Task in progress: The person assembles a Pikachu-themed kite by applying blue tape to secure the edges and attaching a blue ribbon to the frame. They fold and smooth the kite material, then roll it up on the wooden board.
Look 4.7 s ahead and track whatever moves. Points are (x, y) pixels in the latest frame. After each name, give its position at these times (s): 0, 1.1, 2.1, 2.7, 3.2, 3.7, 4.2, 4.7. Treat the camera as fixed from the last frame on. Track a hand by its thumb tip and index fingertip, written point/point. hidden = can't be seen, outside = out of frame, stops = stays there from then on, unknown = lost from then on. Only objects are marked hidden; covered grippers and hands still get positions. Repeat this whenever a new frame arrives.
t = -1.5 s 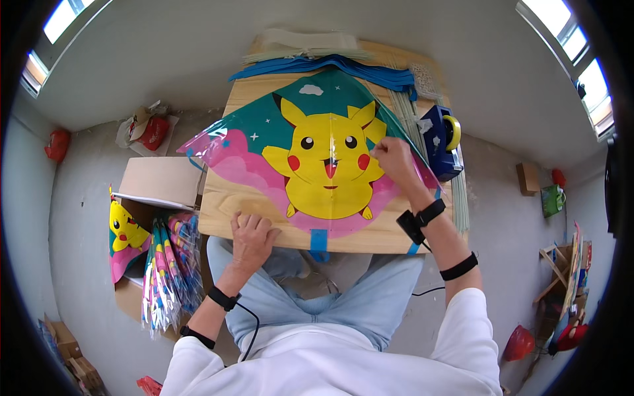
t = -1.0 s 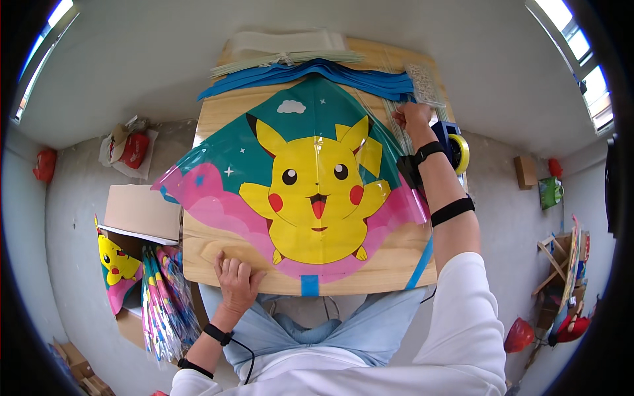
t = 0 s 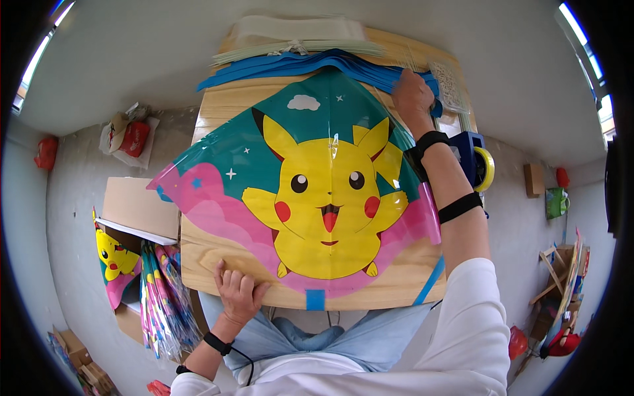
blue ribbon strip: hidden hidden hidden hidden hidden hidden (399, 80) (384, 61)
right hand: (399, 85)/(404, 83) (417, 97)/(429, 102) (409, 93)/(410, 96) (409, 84)/(407, 72) (429, 99)/(436, 99) (419, 95)/(420, 104) (426, 86)/(425, 91) (466, 60)/(461, 65)

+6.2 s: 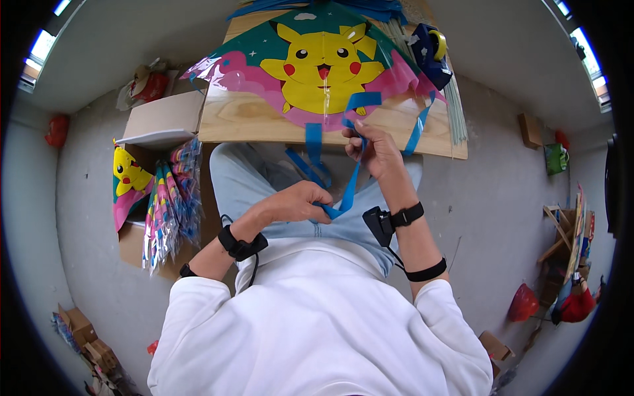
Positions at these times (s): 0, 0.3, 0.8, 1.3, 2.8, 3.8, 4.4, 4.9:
blue ribbon strip: (347, 198) (326, 186) (345, 176) (342, 167) (340, 157) (340, 155) (337, 140) (337, 141)
left hand: (328, 217)/(327, 214) (312, 141)/(323, 146) (308, 127)/(318, 113) (301, 122)/(335, 158) (325, 151)/(325, 139) (332, 159)/(339, 140) (323, 166)/(337, 142) (325, 164)/(334, 144)
right hand: (358, 121)/(350, 124) (323, 176)/(317, 166) (342, 180)/(341, 171) (338, 168)/(333, 140) (339, 156)/(338, 162) (341, 163)/(341, 169) (447, 83)/(448, 86) (446, 68)/(446, 71)

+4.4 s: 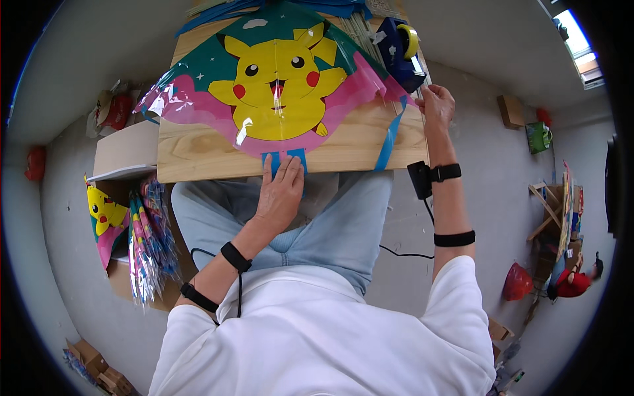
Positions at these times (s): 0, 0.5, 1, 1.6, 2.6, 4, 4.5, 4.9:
piece of clear tape: hidden hidden (409, 91) (406, 90) (302, 133) (279, 144) (287, 142) (290, 149)
right hand: (419, 84)/(420, 86) (418, 66)/(417, 68) (422, 81)/(418, 86) (418, 86)/(417, 85) (314, 134)/(313, 133) (291, 138)/(288, 137) (294, 134)/(296, 128) (293, 138)/(299, 132)

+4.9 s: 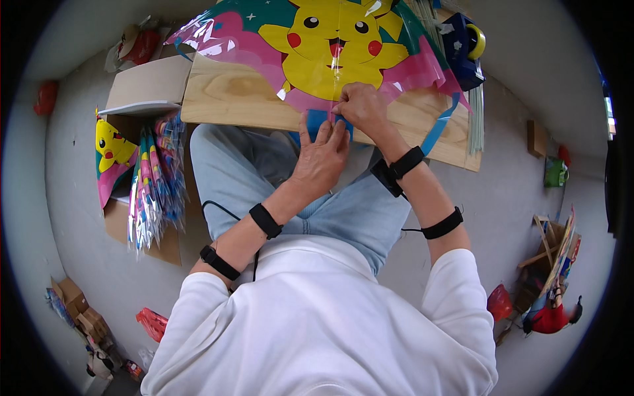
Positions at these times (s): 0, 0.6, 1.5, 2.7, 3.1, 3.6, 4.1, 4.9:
piece of clear tape: hidden hidden (457, 89) (368, 103) (335, 104) (334, 106) (334, 108) (342, 112)
right hand: (341, 101)/(347, 97) (473, 64)/(474, 68) (476, 85)/(467, 88) (379, 104)/(378, 98) (354, 103)/(352, 103) (351, 102)/(349, 103) (349, 101)/(347, 103) (348, 109)/(355, 103)

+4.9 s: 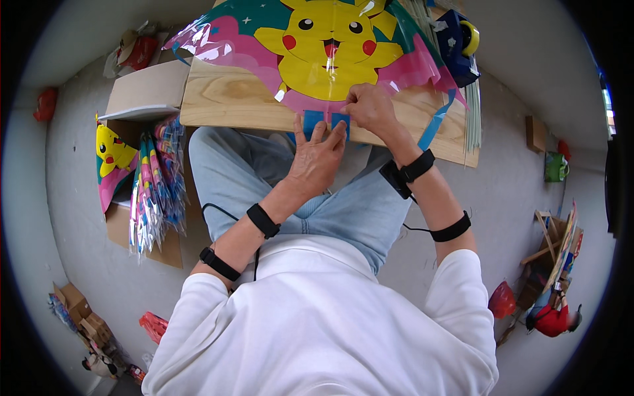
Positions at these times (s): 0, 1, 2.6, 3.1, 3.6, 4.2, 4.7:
Pikachu kite: (331, 37) (331, 36) (281, 121) (321, 132) (258, 197) (290, 258) (319, 234)
left hand: (329, 153)/(341, 134) (328, 163)/(341, 136) (199, 8)/outside unknown
right hand: (344, 109)/(351, 103) (334, 81)/(338, 80) (316, 120)/(323, 116) (381, 99)/(384, 106) (390, 172)/(394, 183) (381, 167)/(411, 147) (401, 141)/(424, 142)

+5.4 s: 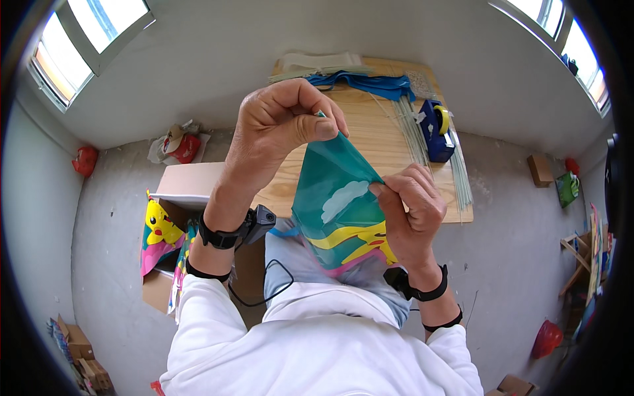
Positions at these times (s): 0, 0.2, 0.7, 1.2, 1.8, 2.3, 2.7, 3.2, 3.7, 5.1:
Pikachu kite: (347, 220) (344, 220) (348, 229) (327, 235) (308, 241) (304, 240) (305, 238) (311, 235) (324, 232) (313, 174)
left hand: (336, 127)/(326, 125) (330, 131)/(325, 128) (335, 146)/(334, 141) (329, 164)/(324, 148) (282, 137)/(286, 130) (295, 153)/(289, 143) (301, 163)/(298, 145) (283, 142)/(276, 133) (273, 137)/(274, 133) (169, 88)/(180, 86)
right hand: (378, 185)/(383, 188) (376, 187)/(381, 188) (365, 181)/(370, 171) (355, 177)/(359, 179) (333, 173)/(335, 176) (324, 167)/(326, 173) (316, 168)/(322, 169) (330, 174)/(329, 175) (336, 175)/(336, 176) (398, 175)/(398, 170)

